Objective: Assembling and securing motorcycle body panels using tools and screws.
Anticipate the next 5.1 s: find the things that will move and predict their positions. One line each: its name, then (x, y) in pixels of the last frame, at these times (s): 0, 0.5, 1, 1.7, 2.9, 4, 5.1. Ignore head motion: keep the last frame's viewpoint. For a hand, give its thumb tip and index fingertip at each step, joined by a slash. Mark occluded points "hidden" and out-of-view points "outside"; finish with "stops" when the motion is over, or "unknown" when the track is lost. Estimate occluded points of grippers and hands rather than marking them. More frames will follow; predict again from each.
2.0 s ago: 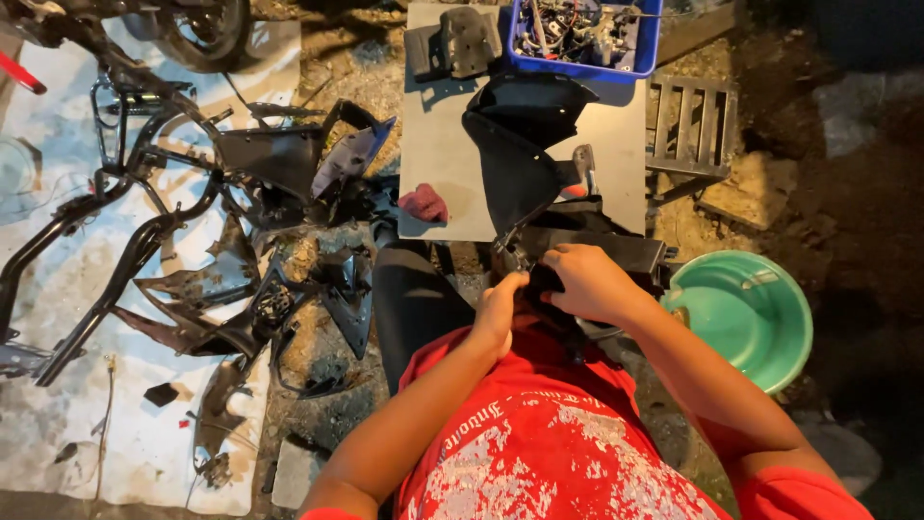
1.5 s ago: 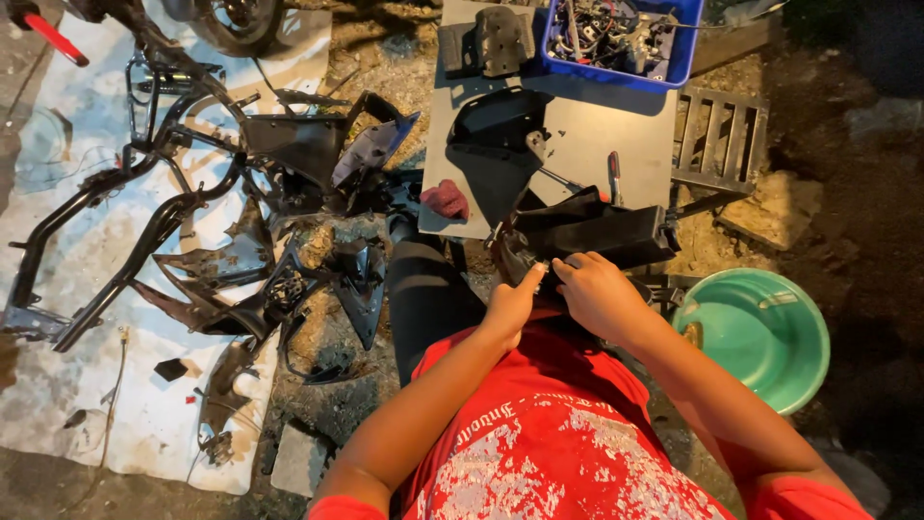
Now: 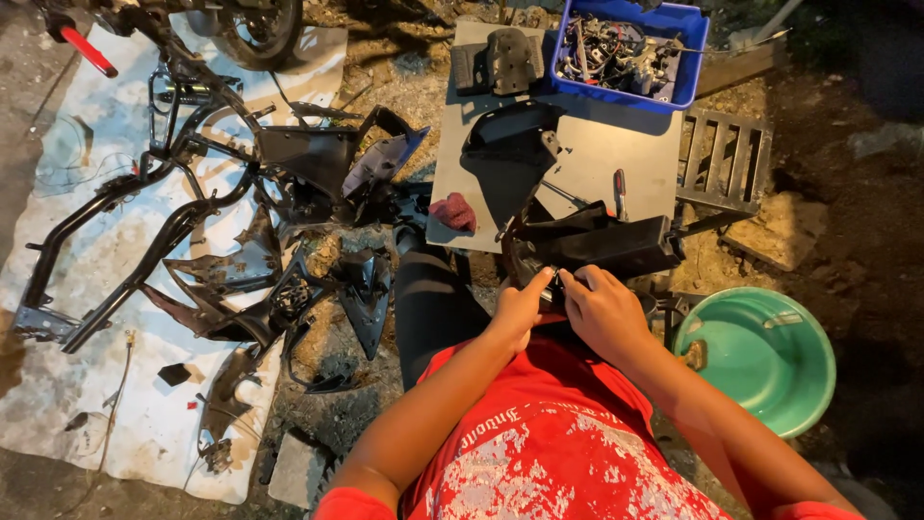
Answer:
left hand: (548, 270)/(552, 279) (551, 274)/(555, 276) (548, 271)/(550, 277) (530, 271)/(541, 280) (534, 277)/(541, 259) stops
right hand: (569, 297)/(560, 274) (565, 293)/(563, 271) (564, 291)/(564, 274) (569, 291)/(562, 266) (556, 281)/(559, 271) (561, 279)/(561, 272) (582, 272)/(580, 258)

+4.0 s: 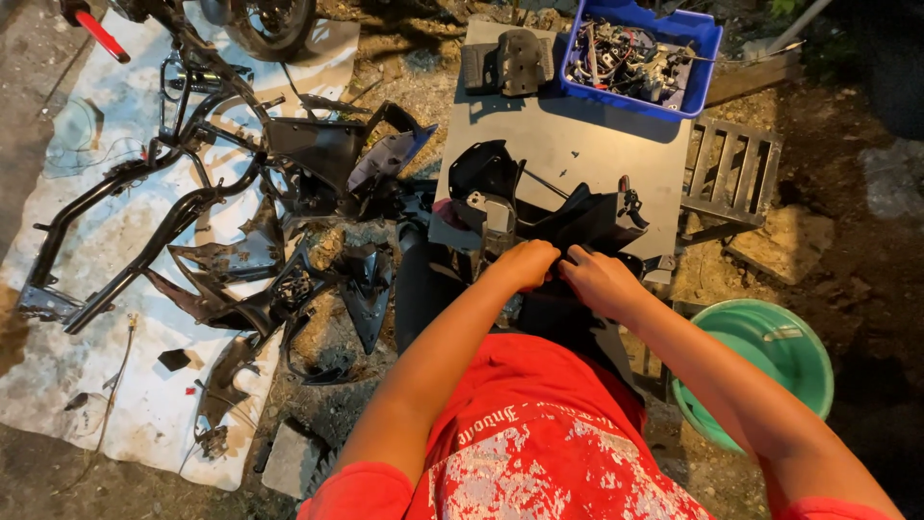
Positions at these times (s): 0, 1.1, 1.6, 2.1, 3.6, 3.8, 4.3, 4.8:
left hand: (545, 276)/(550, 262) (552, 275)/(554, 260) (555, 269)/(562, 254) (554, 270)/(559, 255) (560, 265)/(564, 258) (567, 271)/(567, 263) (569, 271)/(569, 262) (568, 253)/(560, 257)
right hand: (568, 278)/(568, 271) (590, 271)/(588, 257) (617, 269)/(619, 266) (614, 274)/(611, 278) (612, 279)/(613, 285) (603, 279)/(604, 291) (601, 290)/(605, 285) (602, 280)/(605, 278)

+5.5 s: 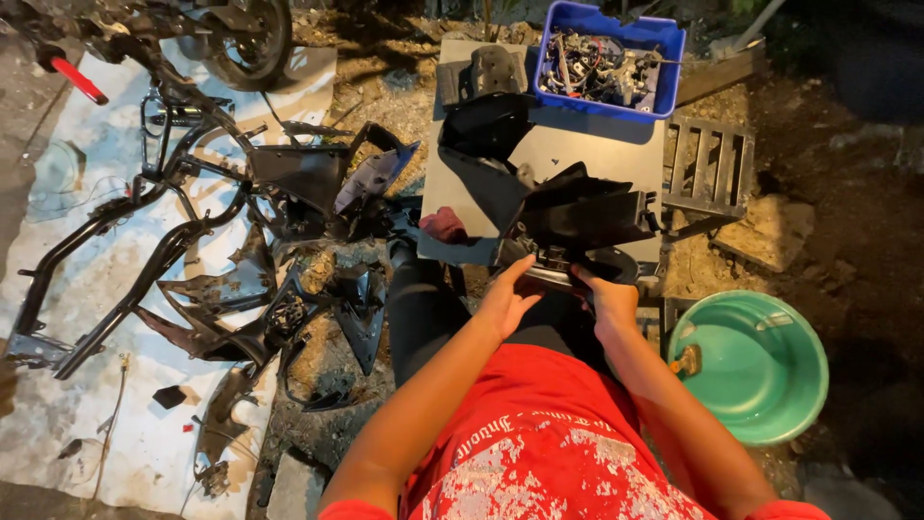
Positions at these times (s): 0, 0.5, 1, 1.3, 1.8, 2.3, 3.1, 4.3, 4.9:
black plastic motorcycle body panel: (537, 205) (510, 191) (509, 162) (510, 162) (502, 169) (503, 162) (490, 167) (473, 149) (437, 159)
left hand: (528, 261)/(534, 261) (525, 247)/(525, 254) (517, 224)/(480, 202) (519, 223)/(484, 202) (513, 228)/(496, 239) (516, 223)/(500, 217) (505, 228)/(505, 220) (487, 235)/(482, 217) (470, 224)/(451, 204)
right hand: (574, 267)/(585, 266) (560, 259)/(578, 253) (557, 243)/(570, 229) (557, 241)/(571, 234) (554, 245)/(580, 226) (556, 244)/(572, 232) (552, 245)/(567, 241) (559, 258)/(563, 255) (657, 273)/(645, 215)

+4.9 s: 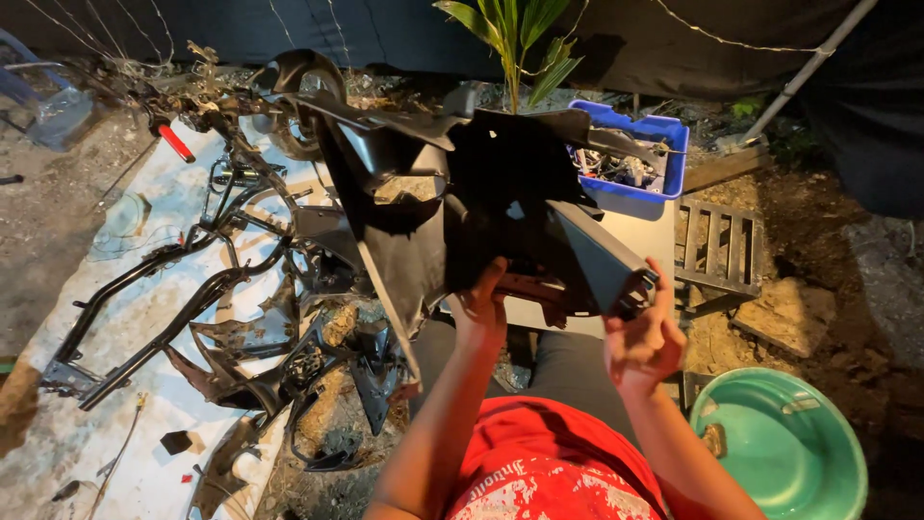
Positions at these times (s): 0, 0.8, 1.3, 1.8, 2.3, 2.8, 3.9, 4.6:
black plastic motorcycle body panel: (476, 209) (484, 202) (494, 199) (501, 201) (498, 195) (517, 192) (517, 189) (537, 192)
left hand: (498, 266)/(484, 249) (492, 263)/(494, 256) (503, 260)/(503, 256) (511, 249)/(471, 238) (510, 246)/(469, 233) (521, 237)/(482, 216) (511, 233)/(503, 233) (524, 233)/(502, 236)
right hand: (658, 311)/(648, 265) (571, 317)/(587, 242) (569, 307)/(605, 239) (561, 288)/(604, 229) (558, 288)/(601, 236) (579, 280)/(621, 230) (574, 280)/(618, 230) (579, 283)/(622, 241)

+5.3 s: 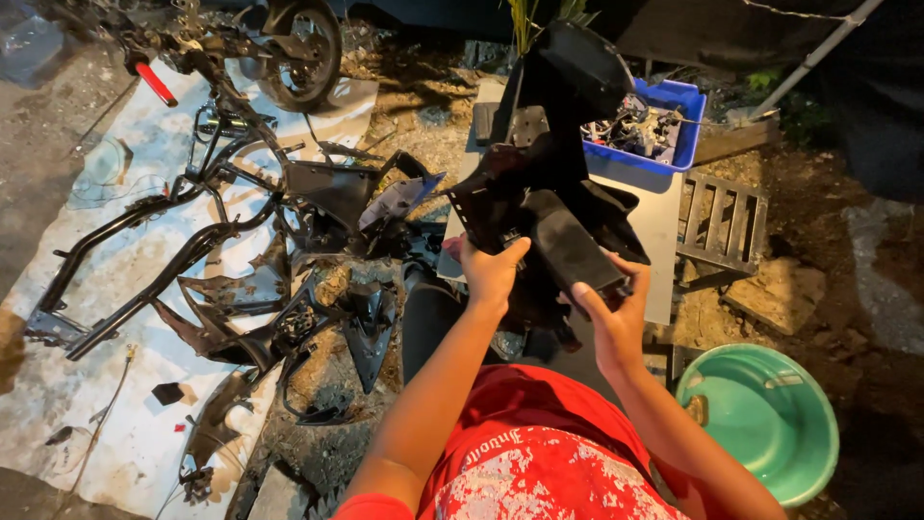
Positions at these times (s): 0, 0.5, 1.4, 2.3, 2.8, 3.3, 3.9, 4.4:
black plastic motorcycle body panel: (549, 188) (590, 254) (605, 272) (597, 270) stops
left hand: (525, 239)/(498, 223) (537, 281)/(530, 264) (550, 304)/(550, 274) (527, 317)/(533, 271) (530, 310)/(535, 272) (537, 304)/(536, 272) (541, 302)/(537, 282) (544, 304)/(545, 291)
right hand: (578, 290)/(615, 261) (591, 289)/(599, 279) (560, 297)/(539, 284) (553, 302)/(536, 290) stops

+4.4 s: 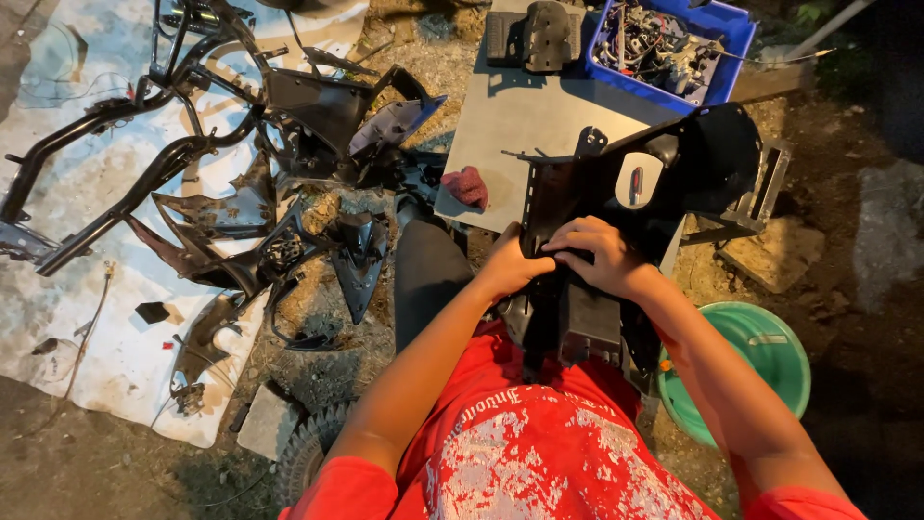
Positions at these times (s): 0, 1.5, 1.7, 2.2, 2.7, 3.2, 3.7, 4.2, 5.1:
black plastic motorcycle body panel: (614, 231) (602, 224) (600, 224) (600, 219) (595, 206) (583, 177) (518, 164) (516, 163) (527, 163)
small dark screw: hidden hidden hidden hidden hidden hidden (600, 165) (593, 171) (615, 137)
left hand: (552, 262)/(552, 245) (549, 265)/(528, 240) (549, 265)/(529, 242) (549, 258)/(535, 236) (550, 238)/(539, 221) (538, 212)/(528, 199) (492, 187)/(481, 170) (492, 188)/(479, 176) (504, 191)/(486, 183)
right hand: (560, 260)/(549, 250) (572, 239)/(564, 232) (571, 240)/(565, 232) (568, 234)/(565, 224) (569, 214)/(567, 205) (577, 193)/(571, 182) (642, 166)/(644, 161) (594, 177)/(590, 172) (625, 142)/(621, 133)

